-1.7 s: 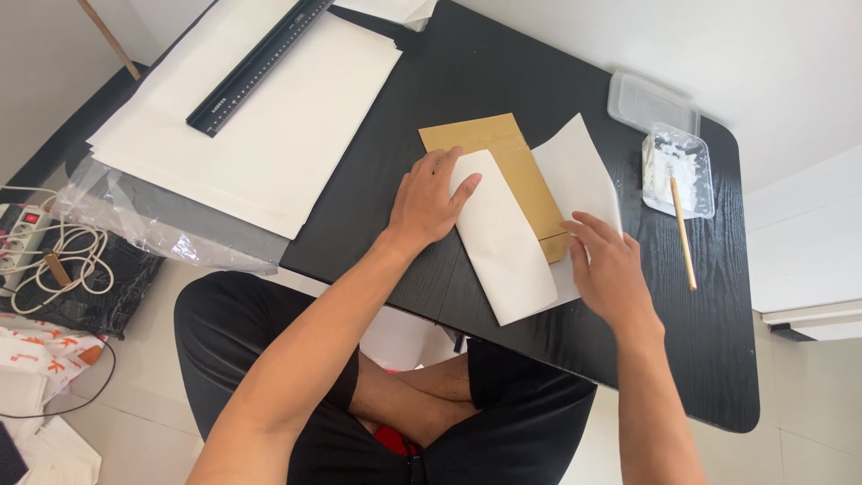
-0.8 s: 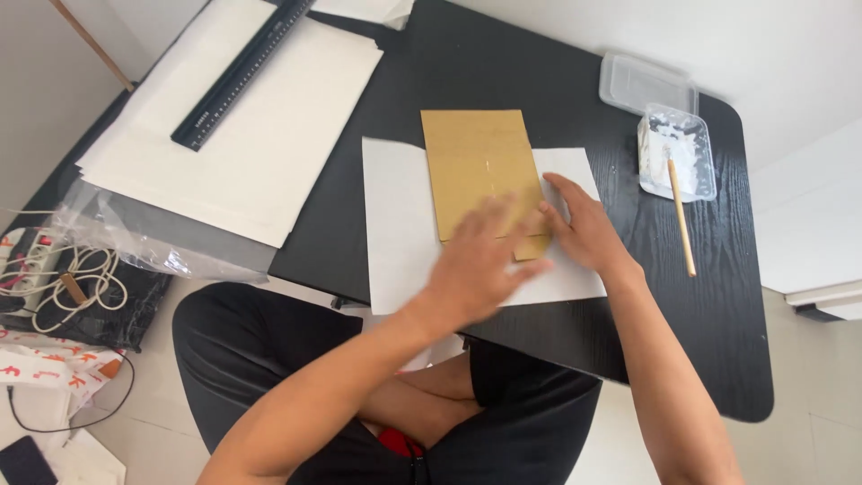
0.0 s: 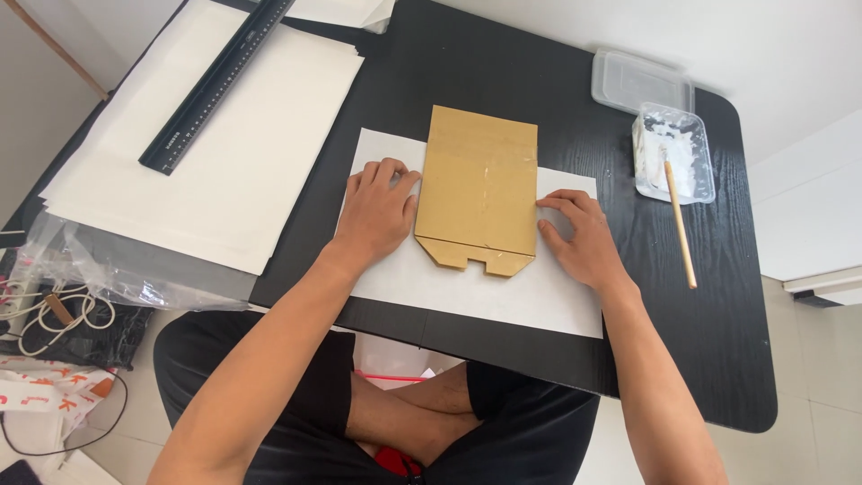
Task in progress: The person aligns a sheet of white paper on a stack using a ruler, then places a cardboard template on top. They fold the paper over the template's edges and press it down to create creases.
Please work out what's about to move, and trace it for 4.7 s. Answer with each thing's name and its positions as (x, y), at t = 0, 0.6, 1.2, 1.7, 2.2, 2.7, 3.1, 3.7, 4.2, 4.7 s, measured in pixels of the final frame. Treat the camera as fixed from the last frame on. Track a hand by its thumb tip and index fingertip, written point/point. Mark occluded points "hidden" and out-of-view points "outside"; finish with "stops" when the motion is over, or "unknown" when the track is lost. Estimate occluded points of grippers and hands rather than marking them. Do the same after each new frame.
white paper sheet: (471, 236) (474, 236) (474, 235) (473, 235) (473, 234) (474, 236) (474, 237) (479, 237) (510, 245) (506, 245)
brown cardboard template: (478, 189) (478, 188) (478, 187) (480, 188) (478, 187) (479, 188) (479, 188) (479, 188) (496, 185) (497, 188)
left hand: (411, 197)/(418, 181) (412, 201)/(418, 182) (413, 201)/(418, 183) (413, 202)/(418, 184) (412, 202)/(418, 183) (408, 199)/(407, 180) (403, 193)/(376, 156) (423, 176)/(399, 163) (521, 214)/(479, 210) (471, 198)/(480, 185)

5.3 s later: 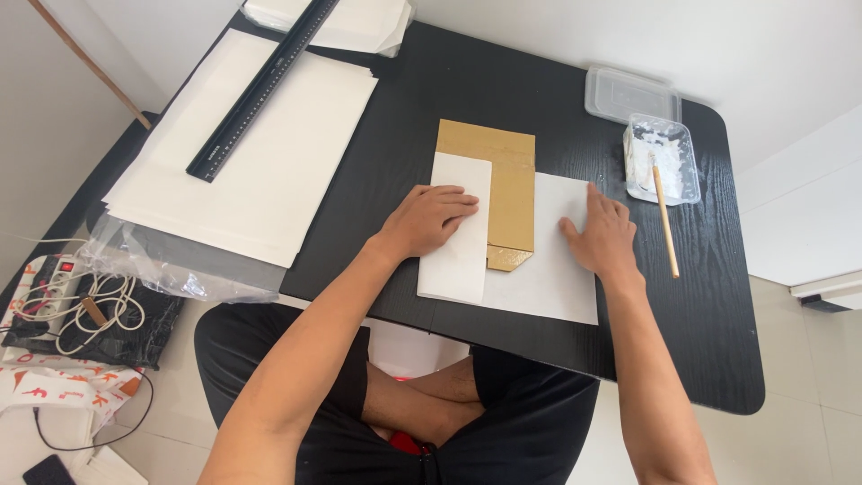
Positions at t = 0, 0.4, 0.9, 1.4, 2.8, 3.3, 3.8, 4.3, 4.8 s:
white paper sheet: (508, 240) (507, 239) (502, 234) (484, 235) (481, 240) (483, 243) stops
brown cardboard template: (496, 194) (495, 193) (495, 192) (496, 193) (472, 148) (471, 151) stops
right hand: (564, 221)/(583, 187) (555, 225)/(591, 179) (575, 210)/(629, 164) (538, 181)/(544, 163) (495, 199)/(503, 166) (487, 206)/(490, 177) (505, 206)/(506, 172) (499, 210)/(500, 178) (490, 207)/(497, 179)

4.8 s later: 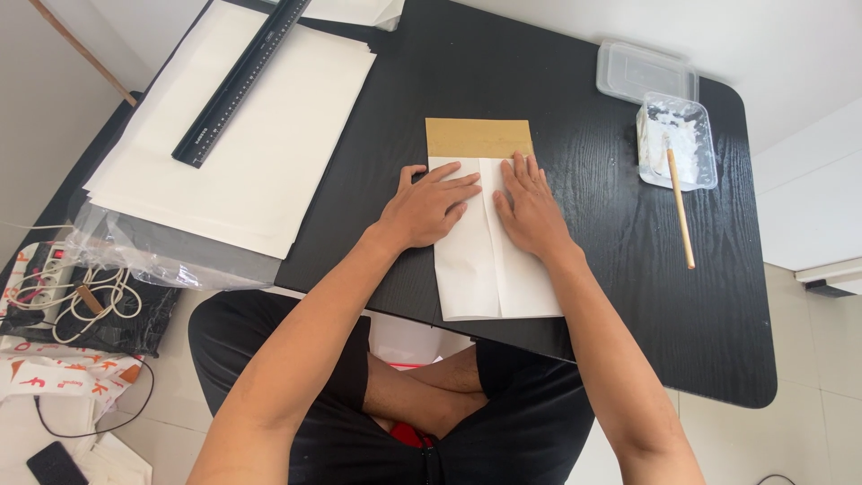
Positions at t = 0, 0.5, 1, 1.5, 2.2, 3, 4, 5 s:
brown cardboard template: (478, 139) (481, 136) (477, 127) (478, 128) (478, 128) (474, 129) (466, 131) (453, 138)
left hand: (464, 205)/(479, 191) (460, 203)/(478, 188) (456, 191)/(478, 171) (455, 192)/(473, 176) (415, 259)/(433, 242) (425, 227)/(438, 214) (455, 233)/(473, 221) (454, 234)/(470, 229)
right hand: (496, 193)/(503, 164) (492, 196)/(496, 165) (481, 187)/(485, 157) (476, 186)/(473, 160) (477, 187)/(472, 161) (479, 186)/(482, 153) (519, 185)/(514, 138) (486, 189)/(477, 160)

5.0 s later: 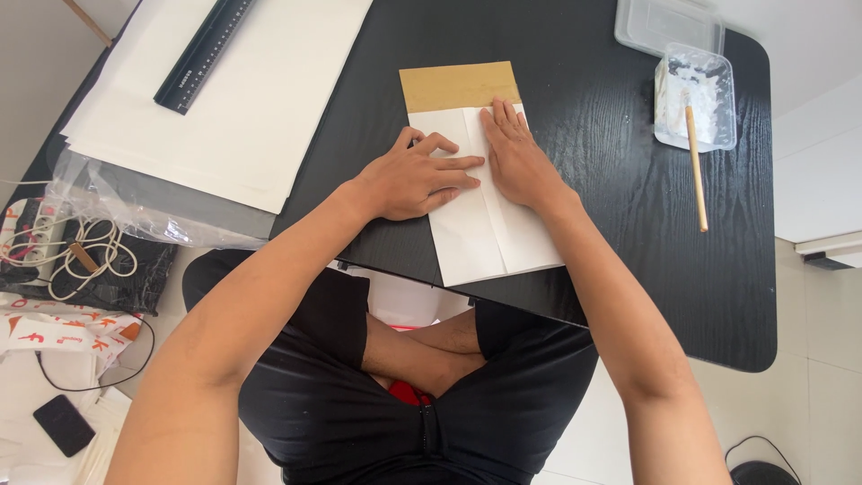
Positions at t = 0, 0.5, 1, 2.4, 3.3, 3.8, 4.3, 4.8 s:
white paper sheet: (482, 193) (477, 191) (481, 190) (482, 178) (480, 187) (504, 170) (513, 149) (509, 154)
brown cardboard template: (459, 86) (455, 86) (454, 88) (409, 96) (399, 106) (443, 134) stops
left hand: (458, 191)/(474, 187) (459, 192)/(469, 187) (459, 192)/(468, 187) (466, 192)/(472, 178) (462, 202)/(469, 187) (471, 214)/(474, 199) (484, 175)/(485, 169) (505, 149)/(492, 145)
right hand: (492, 144)/(483, 113) (484, 172)/(512, 143) (500, 264)/(545, 233) (420, 296)/(472, 245) (524, 265)/(544, 239) (580, 205)/(615, 177) (573, 206)/(601, 175) (572, 207)/(598, 175)

